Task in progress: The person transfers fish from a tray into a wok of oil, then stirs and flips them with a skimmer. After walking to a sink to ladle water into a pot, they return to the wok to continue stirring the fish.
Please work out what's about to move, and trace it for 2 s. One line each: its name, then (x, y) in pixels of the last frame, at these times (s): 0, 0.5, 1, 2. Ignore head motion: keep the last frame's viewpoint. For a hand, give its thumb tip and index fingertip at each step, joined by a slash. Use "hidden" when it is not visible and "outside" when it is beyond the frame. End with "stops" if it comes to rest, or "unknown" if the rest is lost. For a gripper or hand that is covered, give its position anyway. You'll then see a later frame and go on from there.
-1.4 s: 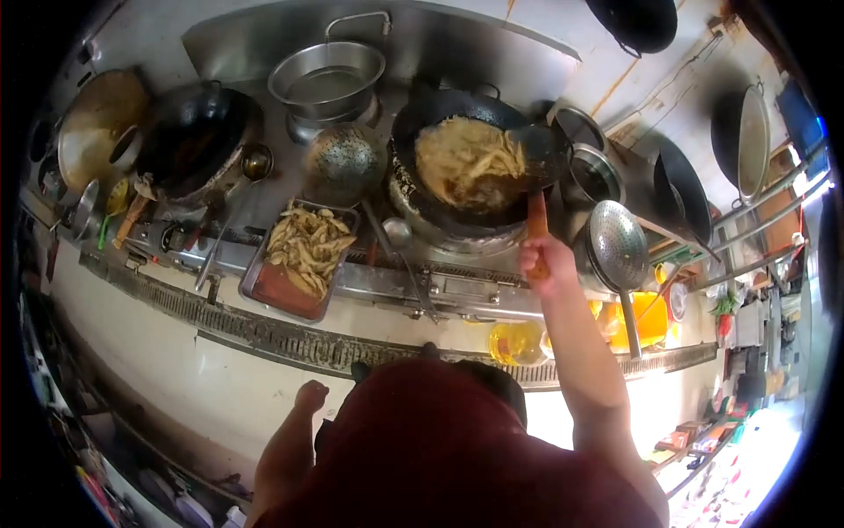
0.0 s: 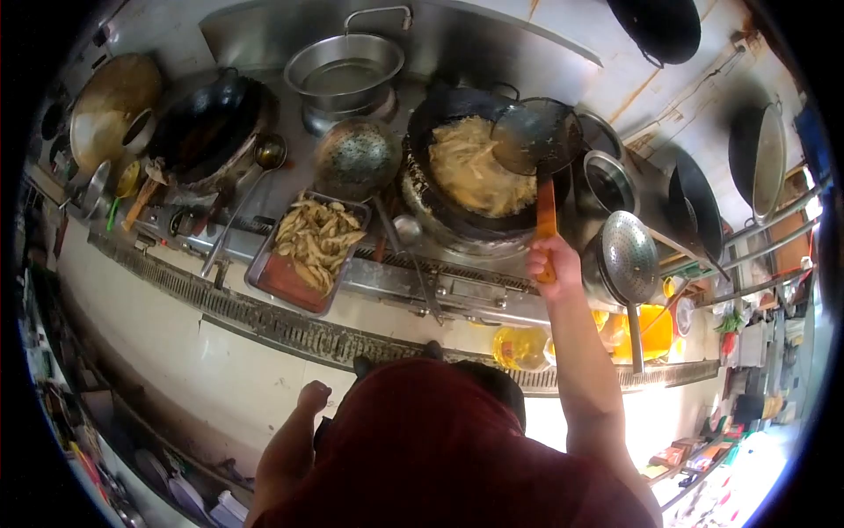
wire mesh skimmer with wooden handle: (539, 152) (504, 151) (559, 138) (532, 173)
left hand: (327, 394)/(325, 394) (332, 393)/(328, 393) (333, 394)/(329, 394) (335, 407)/(331, 410)
right hand: (543, 244)/(542, 239) (526, 251)/(529, 240) (558, 229)/(558, 209) (537, 225)/(535, 225)

